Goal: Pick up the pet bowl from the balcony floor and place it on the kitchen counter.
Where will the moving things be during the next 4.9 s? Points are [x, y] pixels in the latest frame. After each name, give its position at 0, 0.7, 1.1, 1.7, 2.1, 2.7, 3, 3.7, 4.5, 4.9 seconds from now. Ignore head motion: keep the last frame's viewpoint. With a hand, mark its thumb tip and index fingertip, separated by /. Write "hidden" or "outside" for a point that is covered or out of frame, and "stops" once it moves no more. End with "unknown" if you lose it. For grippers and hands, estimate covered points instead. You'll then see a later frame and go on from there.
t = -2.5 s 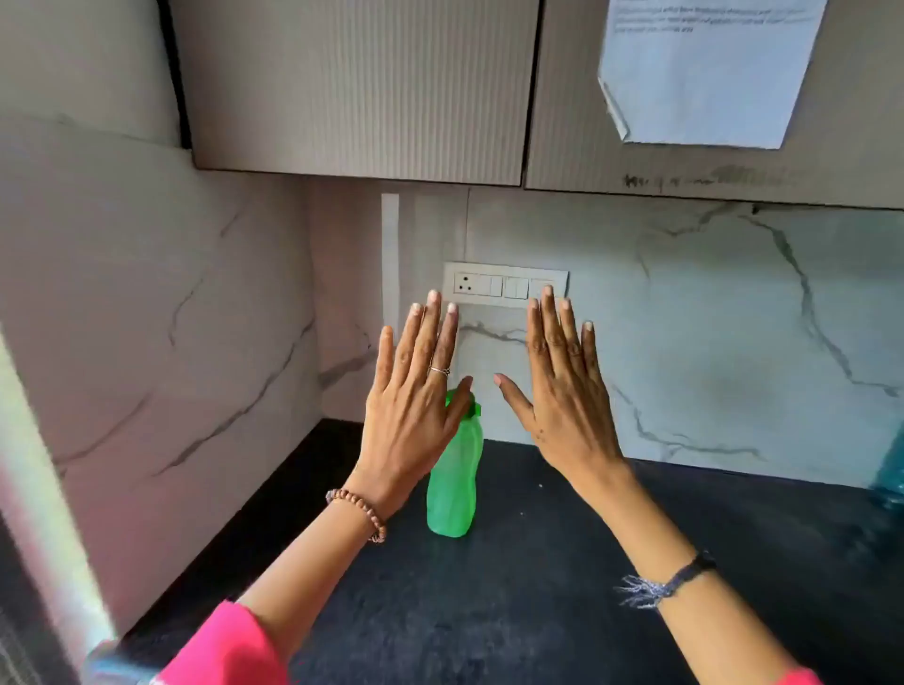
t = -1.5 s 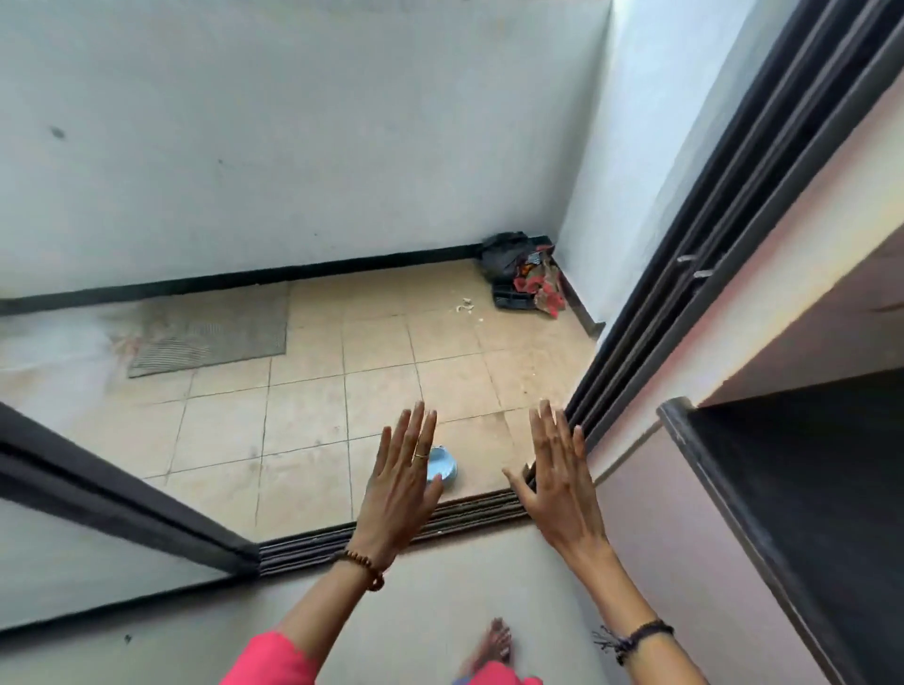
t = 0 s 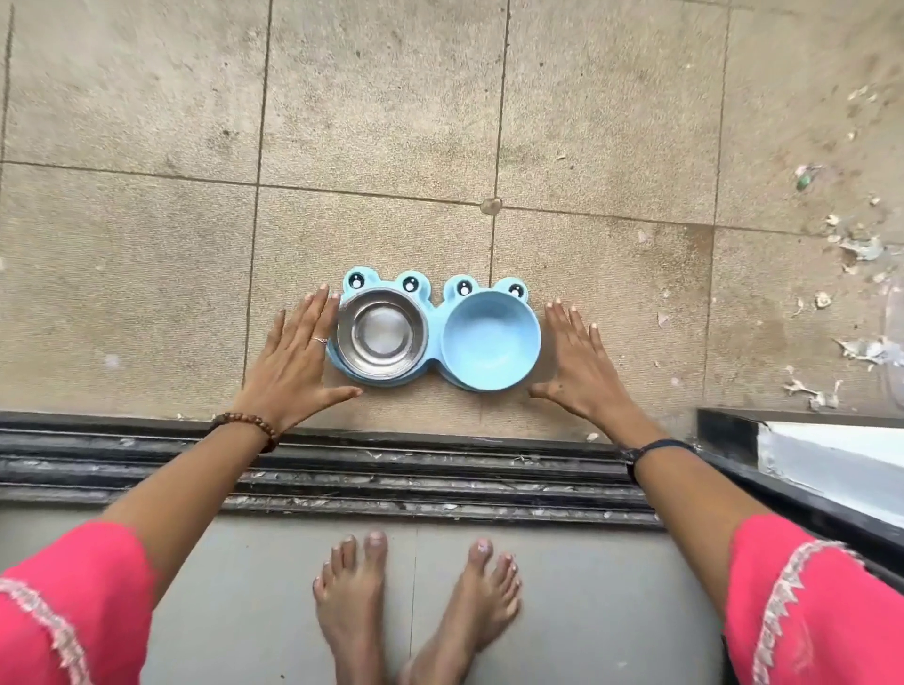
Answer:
light blue double pet bowl: [434, 335] [438, 342] [452, 246] hidden hidden hidden hidden hidden hidden hidden
left hand: [364, 386]/[328, 288] [377, 394]/[329, 298] [295, 355]/[269, 167] unknown
right hand: [523, 391]/[550, 301] [511, 396]/[545, 304] [590, 387]/[634, 222] unknown

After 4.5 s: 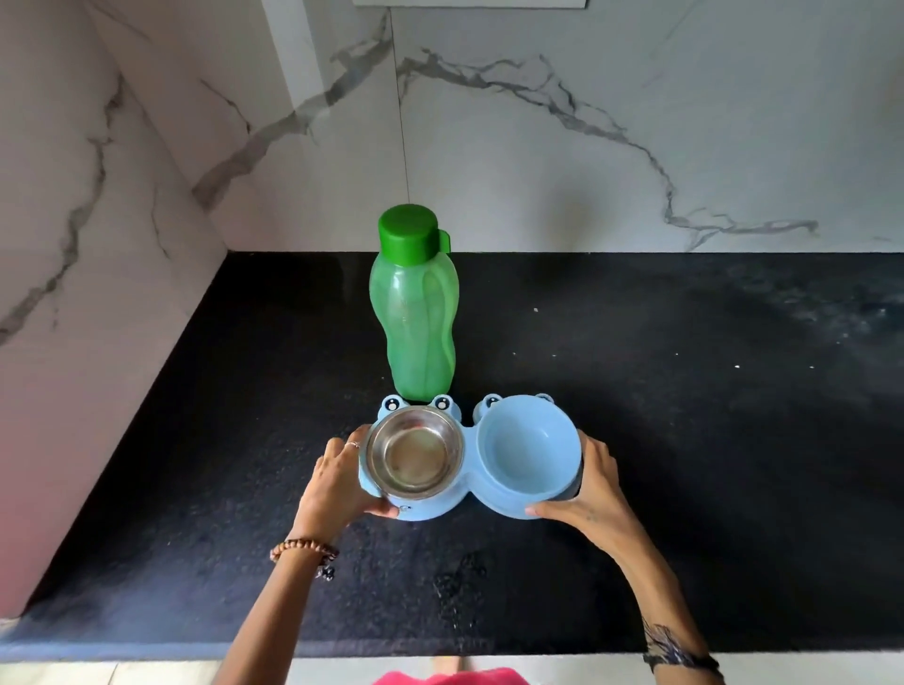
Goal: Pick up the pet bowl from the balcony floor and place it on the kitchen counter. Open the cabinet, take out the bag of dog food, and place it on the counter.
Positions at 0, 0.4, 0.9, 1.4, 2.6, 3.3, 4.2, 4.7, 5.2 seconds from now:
light blue double pet bowl: [470, 456] [487, 473] stops
left hand: [396, 507]/[377, 423] [380, 494]/[365, 430] [458, 320]/[490, 268] unknown
right hand: [527, 518]/[560, 424] [552, 511]/[582, 421] [564, 332]/[562, 253] unknown

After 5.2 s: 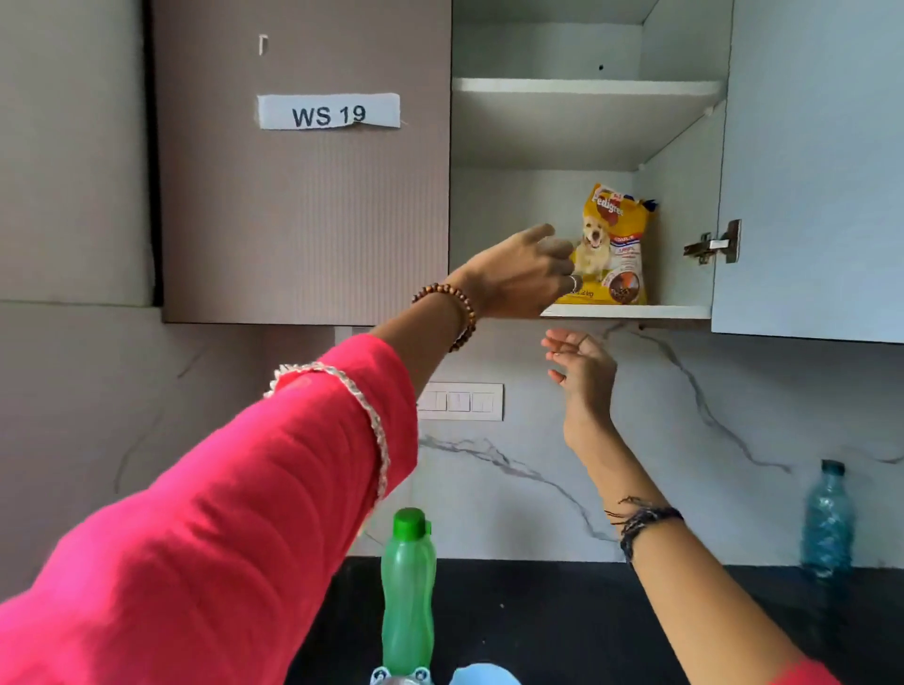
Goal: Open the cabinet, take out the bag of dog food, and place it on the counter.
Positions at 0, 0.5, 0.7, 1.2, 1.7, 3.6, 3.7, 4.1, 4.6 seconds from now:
cabinet door labelled WS 19: [304, 162] [304, 162] [326, 161] [333, 161] [301, 133] outside stops
left hand: [538, 292]/[523, 304] [427, 262]/[421, 276] [438, 256]/[448, 261] [420, 244]/[417, 258] [373, 207]/[393, 226] unknown
right hand: [555, 357]/[549, 334] [465, 327]/[461, 320] [436, 317]/[447, 314] [427, 317]/[446, 310] [388, 314]/[405, 309] outside outside [362, 353]/[350, 353] [587, 276]/[583, 271]

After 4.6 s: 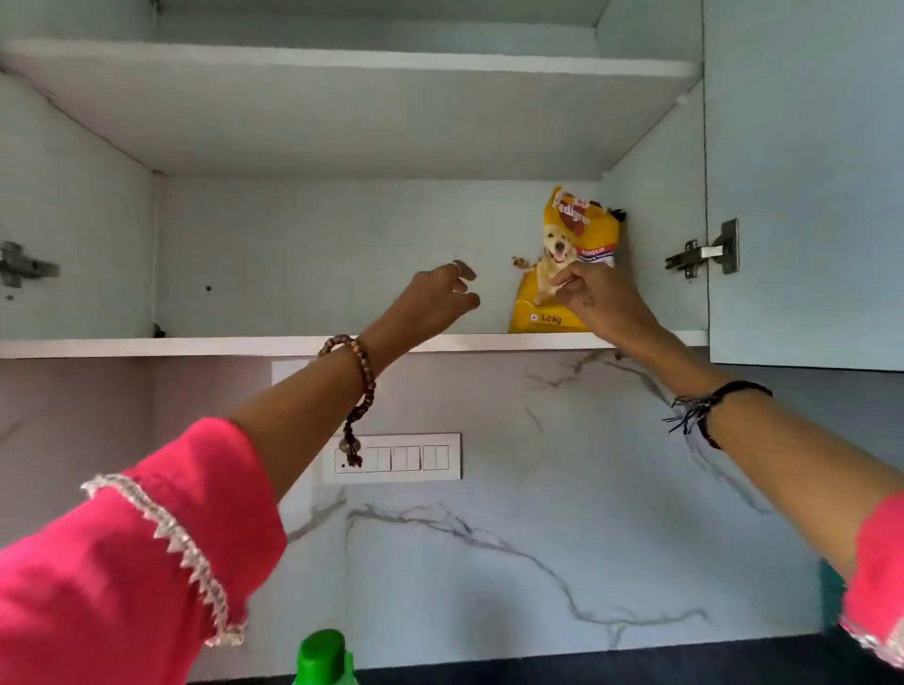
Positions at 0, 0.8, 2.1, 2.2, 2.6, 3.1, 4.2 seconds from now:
yellow Pedigree dog food bag: [572, 264] [572, 268] [536, 235] [538, 230] [556, 356] [574, 572] outside
left hand: [478, 296]/[475, 279] [571, 299]/[547, 302] [520, 292]/[489, 266] [521, 295]/[486, 263] [550, 455]/[487, 379] outside/[507, 586] outside
right hand: [553, 295]/[549, 289] [595, 320]/[583, 316] [559, 296]/[573, 283] [558, 304]/[573, 287] [563, 450]/[577, 396] outside/[607, 615] outside

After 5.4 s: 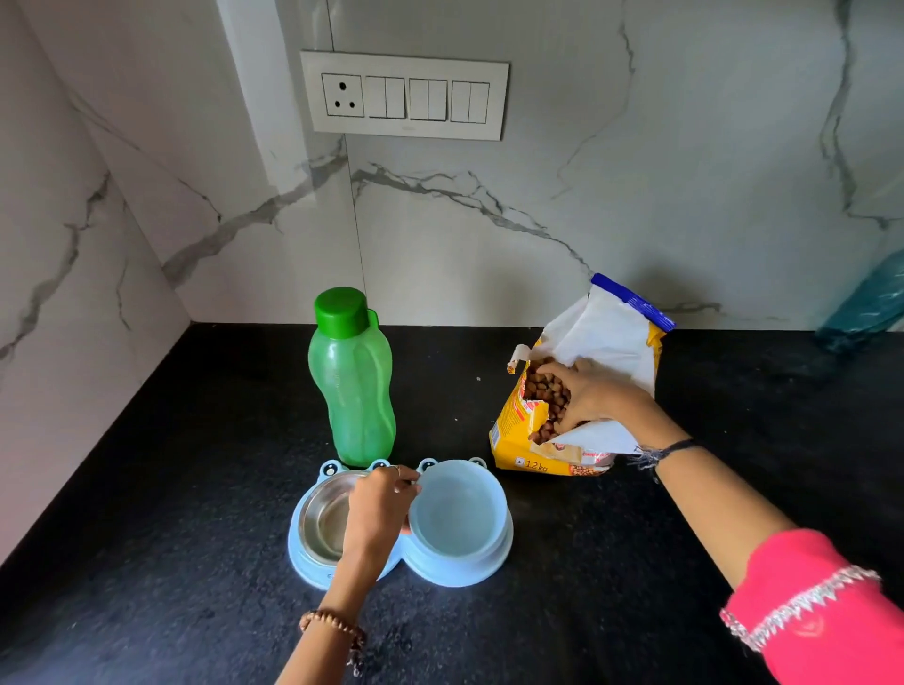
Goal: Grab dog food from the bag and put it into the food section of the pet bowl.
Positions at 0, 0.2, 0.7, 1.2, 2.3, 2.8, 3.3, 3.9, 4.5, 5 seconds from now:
handful of brown kibble: hidden hidden [560, 386] [553, 378] [455, 519] stops
handful of brown kibble: hidden hidden hidden hidden hidden hidden hidden [561, 395] [573, 376] [468, 463]
left hand: [410, 485]/[420, 476] [410, 487]/[419, 478] [405, 489]/[415, 481] [407, 490]/[412, 482] [409, 496]/[415, 488] [408, 496]/[411, 487] stops
right hand: [550, 435]/[542, 363] [540, 436]/[539, 364] [550, 407]/[551, 386] [537, 382]/[535, 370] [506, 363]/[491, 361] [552, 429]/[542, 378] [542, 422]/[539, 380] [557, 407]/[553, 392] [561, 382]/[559, 373] [454, 485]/[449, 470]

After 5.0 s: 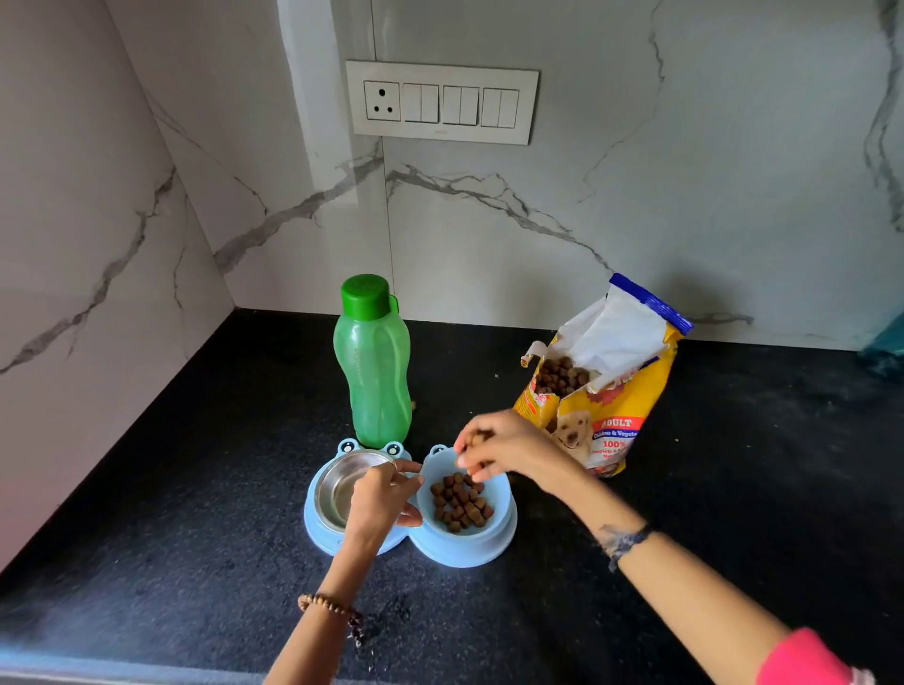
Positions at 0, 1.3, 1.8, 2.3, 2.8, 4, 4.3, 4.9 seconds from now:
handful of brown kibble: [476, 449] [460, 502] [460, 502] [460, 502] [460, 502] hidden hidden hidden
handful of brown kibble: hidden hidden [557, 381] [581, 392] [526, 398] [462, 501] stops
right hand: [459, 466]/[456, 452] [536, 390]/[552, 359] [551, 389]/[555, 377] [568, 395]/[564, 386] [508, 400]/[506, 390] [541, 401]/[546, 368] [538, 391]/[552, 373] [551, 363]/[546, 359]

